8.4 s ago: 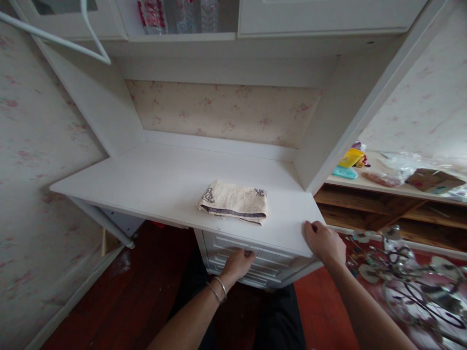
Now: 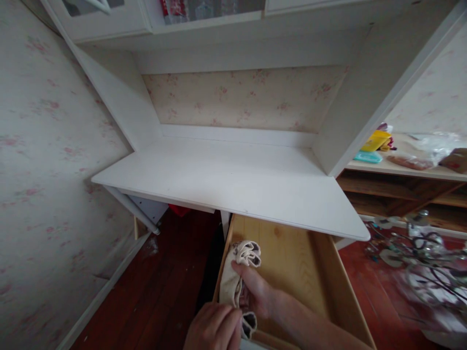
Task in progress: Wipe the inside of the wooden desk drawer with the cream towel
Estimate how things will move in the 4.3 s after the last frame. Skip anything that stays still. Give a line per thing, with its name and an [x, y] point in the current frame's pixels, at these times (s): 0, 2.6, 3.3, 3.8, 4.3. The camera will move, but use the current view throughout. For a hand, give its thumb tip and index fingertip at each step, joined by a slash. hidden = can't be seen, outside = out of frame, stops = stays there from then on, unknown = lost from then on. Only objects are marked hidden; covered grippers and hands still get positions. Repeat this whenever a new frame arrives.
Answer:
cream patterned towel: [239, 282] [280, 274] [321, 272] [339, 326] [319, 268]
wooden drawer with white front: [286, 284] hidden hidden [287, 291] [289, 293]
right hand: [236, 263]/[227, 278] [294, 270]/[289, 276] [328, 272]/[325, 275] [359, 339]/[337, 327] [324, 268]/[318, 264]

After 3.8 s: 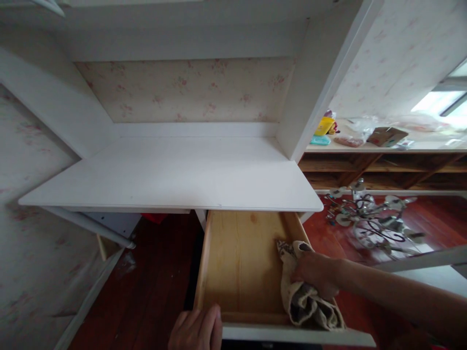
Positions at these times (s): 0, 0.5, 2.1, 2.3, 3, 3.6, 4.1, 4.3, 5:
cream patterned towel: [305, 288] [287, 244] hidden [241, 320] [202, 255] [203, 246] [205, 232] [222, 244] [386, 278]
wooden drawer with white front: [261, 272] [263, 273] [259, 271] [259, 273] [261, 272] [264, 275] [266, 277] [267, 278] [257, 229]
left hand: [214, 313]/[218, 308] [215, 313]/[219, 308] [205, 324]/[215, 320] [183, 326]/[191, 318] [188, 329]/[195, 322] unknown
right hand: [319, 293]/[304, 289] [291, 242]/[287, 240] unknown

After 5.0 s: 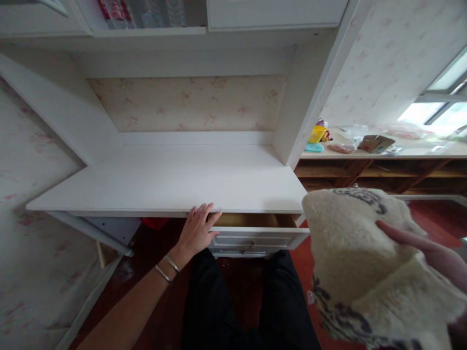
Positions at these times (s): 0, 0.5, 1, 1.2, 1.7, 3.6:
cream patterned towel: [369, 267] [292, 261] [273, 232] [282, 226] [252, 222] [333, 188]
wooden drawer with white front: [255, 230] [249, 222] stops
left hand: [216, 229]/[221, 213] [221, 212]/[224, 202] [201, 192]/[199, 187] stops
right hand: [374, 232]/[361, 224] [296, 251]/[295, 244] [276, 222]/[274, 213] [286, 219]/[285, 212] [255, 214]/[254, 208] [310, 199]/[306, 193]

